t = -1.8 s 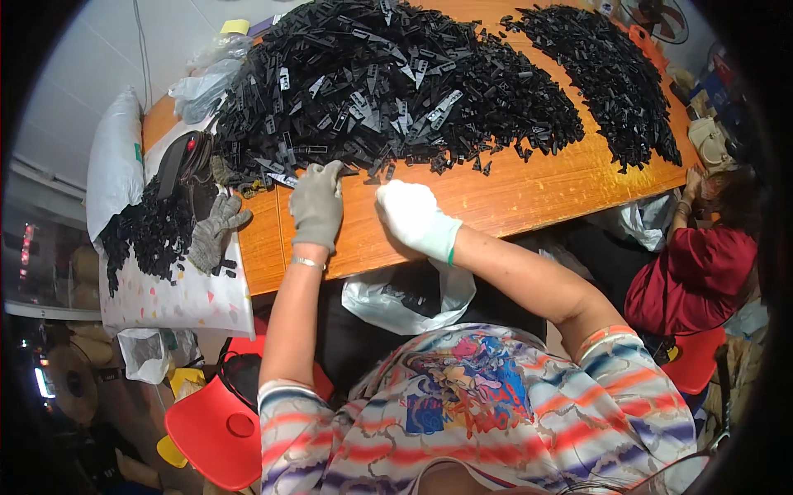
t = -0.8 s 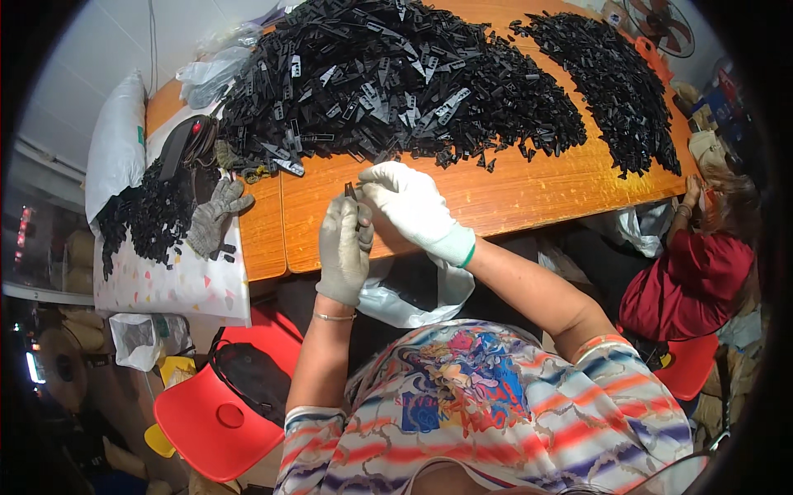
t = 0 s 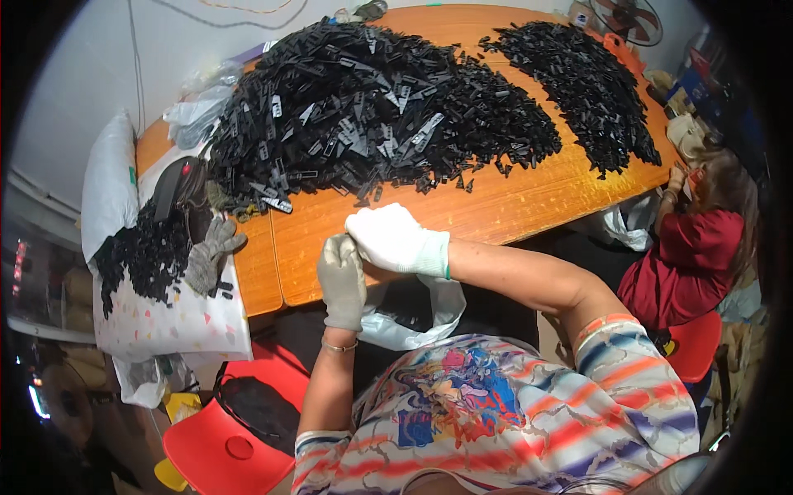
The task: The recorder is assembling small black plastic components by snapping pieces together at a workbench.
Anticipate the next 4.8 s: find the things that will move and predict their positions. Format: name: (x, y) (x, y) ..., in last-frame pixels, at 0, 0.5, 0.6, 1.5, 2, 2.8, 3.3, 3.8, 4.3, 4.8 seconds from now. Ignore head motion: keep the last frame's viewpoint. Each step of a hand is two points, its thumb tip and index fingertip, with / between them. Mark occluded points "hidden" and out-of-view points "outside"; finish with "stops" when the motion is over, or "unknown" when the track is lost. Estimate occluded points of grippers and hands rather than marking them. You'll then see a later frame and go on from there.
black pointed plastic piece: (358, 219) (371, 214) (368, 223) (367, 270) (393, 296) hidden hidden hidden hidden hidden
black pointed plastic piece: hidden hidden hidden hidden hidden hidden (342, 225) (338, 225) (332, 231) (333, 238)
left hand: (346, 240)/(352, 239) (363, 218)/(374, 227) (358, 228)/(368, 235) (359, 276)/(372, 276) (385, 303)/(389, 300) (321, 192)/(315, 165) (338, 228)/(339, 202) (333, 228)/(326, 213) (321, 240)/(329, 228) (333, 246)/(339, 238)
right hand: (358, 245)/(363, 234) (378, 214)/(381, 210) (380, 217)/(379, 212) (377, 268)/(371, 267) (376, 262)/(374, 256) (369, 213)/(371, 214) (385, 231)/(382, 232) (377, 232)/(372, 227) (351, 231)/(346, 229) (342, 230)/(337, 223)

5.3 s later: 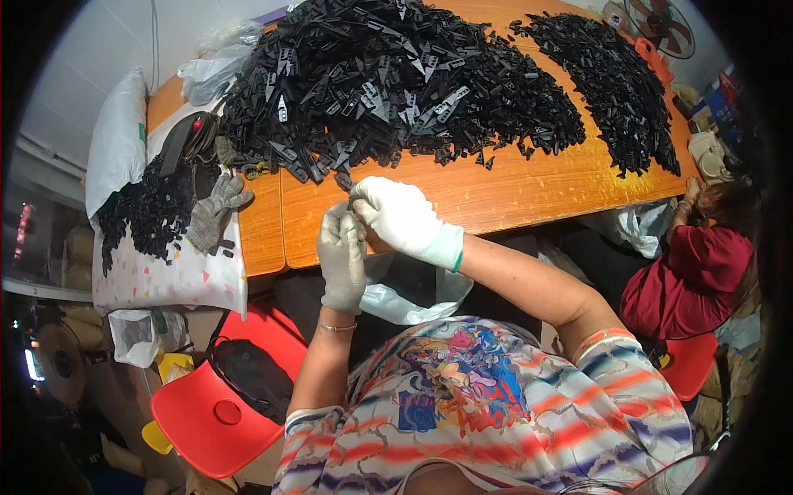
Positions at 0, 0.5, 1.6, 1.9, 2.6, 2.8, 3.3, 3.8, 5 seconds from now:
black pointed plastic piece: (349, 207) hidden (395, 251) (403, 270) hidden hidden hidden hidden hidden
black pointed plastic piece: hidden hidden hidden hidden hidden (333, 197) (363, 227) (358, 219) (356, 209)
small black plastic clip: hidden hidden hidden hidden hidden hidden (402, 199) hidden (361, 198)
left hand: (350, 215)/(354, 204) (352, 215)/(363, 217) (387, 249)/(398, 259) (387, 274)/(389, 258) (348, 193)/(347, 181) (350, 192)/(341, 183) (359, 207)/(361, 194) (345, 211)/(356, 202) (354, 219)/(364, 208)
right hand: (359, 203)/(358, 193) (363, 219)/(366, 207) (388, 239)/(392, 240) (405, 164)/(412, 164) (407, 165)/(407, 166) (400, 176)/(403, 182) (406, 182)/(408, 176) (401, 202)/(407, 196) (369, 200)/(368, 189)

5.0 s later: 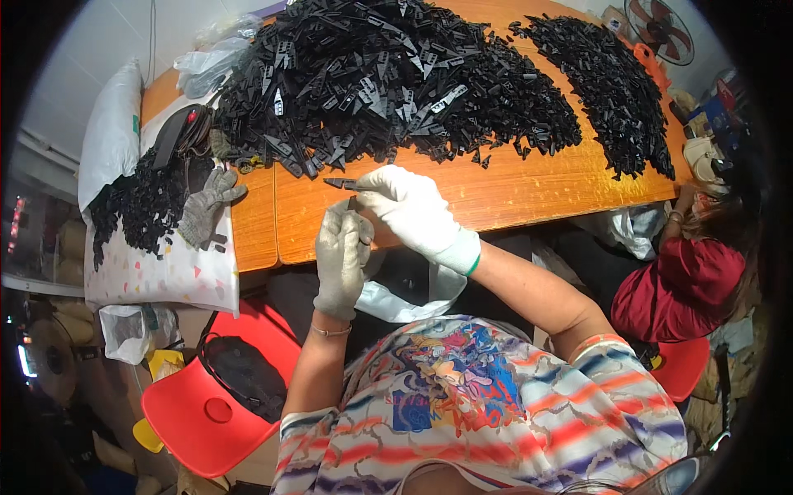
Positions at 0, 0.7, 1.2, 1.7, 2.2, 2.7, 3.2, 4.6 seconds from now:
black pointed plastic piece: (352, 204) (359, 210) (364, 202) (369, 194) (393, 259) hidden hidden hidden
black pointed plastic piece: (341, 183) (341, 183) (341, 183) (341, 183) (341, 183) (341, 183) (341, 183) (358, 187)
left hand: (350, 215)/(360, 204) (358, 220)/(365, 218) (351, 198)/(369, 217) (367, 202)/(378, 212) (389, 251)/(404, 257) (372, 266)/(378, 252) (376, 257)/(374, 248) (356, 195)/(362, 191)
right hand: (365, 195)/(364, 185) (370, 214)/(374, 204) (365, 203)/(370, 194) (388, 187)/(385, 179) (391, 240)/(394, 242) (437, 151)/(439, 145) (431, 154)/(431, 146) (391, 205)/(398, 206)

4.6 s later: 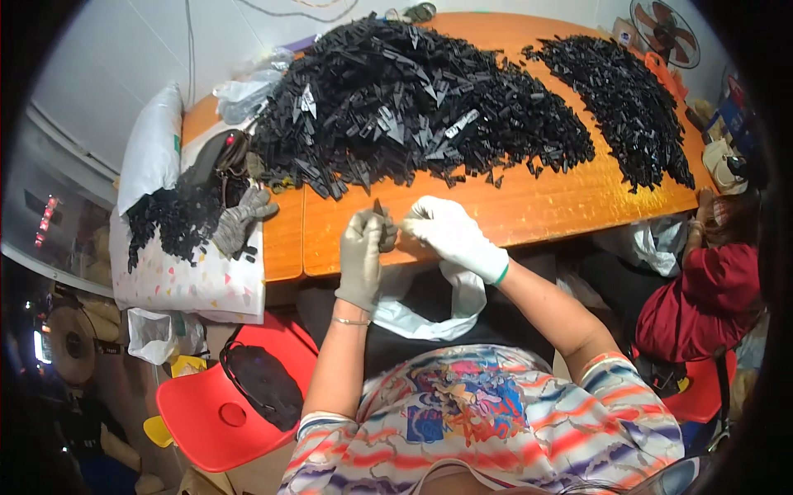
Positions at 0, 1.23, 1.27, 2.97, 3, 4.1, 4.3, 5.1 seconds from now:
left hand: (376, 217)/(382, 214) (381, 235)/(386, 226) (380, 235)/(386, 226) (379, 260)/(382, 243) (372, 247)/(376, 228) (395, 218)/(390, 202) (399, 221)/(398, 199) (388, 225)/(401, 220)
right hand: (407, 226)/(414, 228) (392, 232)/(398, 224) (392, 234)/(398, 226) (442, 188)/(448, 181) (443, 188)/(448, 182) (405, 201)/(399, 199) (407, 206)/(402, 198) (407, 207)/(403, 201)

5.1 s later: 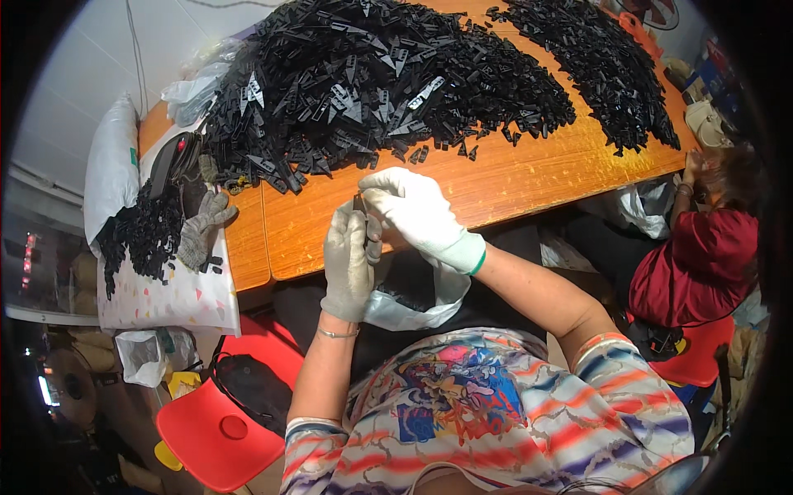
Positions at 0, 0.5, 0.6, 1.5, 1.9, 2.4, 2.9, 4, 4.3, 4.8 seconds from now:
black pointed plastic piece: (359, 205) (358, 207) (357, 211) (367, 214) (389, 254) hidden hidden hidden hidden hidden
left hand: (354, 213)/(368, 206) (357, 216)/(366, 208) (360, 218)/(367, 211) (365, 226)/(375, 226) (383, 254)/(397, 256) (346, 215)/(340, 195) (337, 165)/(331, 152) (343, 210)/(358, 208) stops
right hand: (372, 191)/(368, 184) (367, 203)/(364, 192) (368, 209)/(367, 197) (383, 197)/(380, 196) (382, 237)/(389, 239) (421, 146)/(429, 144) (425, 154)/(425, 152) (361, 189)/(358, 179) stops

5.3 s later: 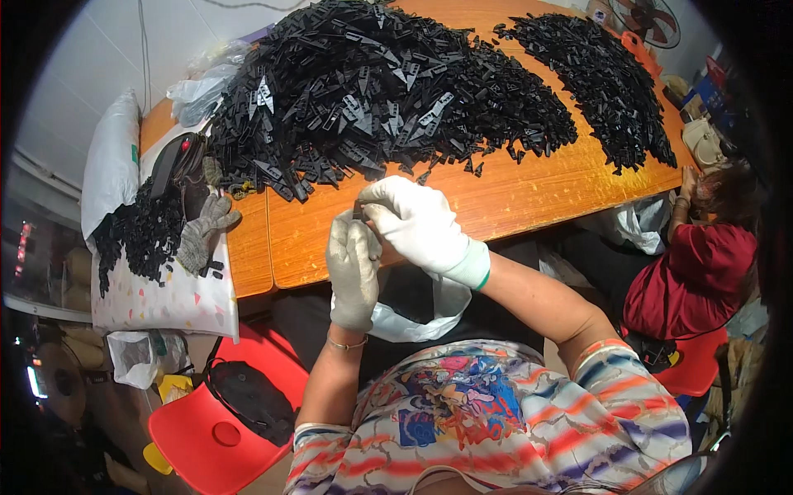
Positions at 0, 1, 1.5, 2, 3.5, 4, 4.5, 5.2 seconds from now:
black pointed plastic piece: (357, 213) (362, 222) (369, 221) (376, 221) hidden hidden hidden hidden
black pointed plastic piece: hidden hidden hidden hidden hidden (349, 186) (374, 215) (381, 221)
small black plastic clip: hidden hidden hidden hidden hidden (436, 205) (382, 203) (384, 216)
left hand: (352, 222)/(366, 214) (361, 229)/(372, 226) (376, 215)/(390, 219) (368, 227)/(375, 228) (357, 176)/(363, 155) (342, 189)/(341, 179) (365, 218)/(377, 208) (375, 229)/(384, 227)
right hand: (372, 208)/(368, 197) (373, 223)/(372, 214) (388, 221)/(392, 213) (393, 207)/(388, 216) (434, 186)/(441, 182) (445, 211)/(443, 215) (393, 204)/(392, 201) (390, 224)/(389, 208)

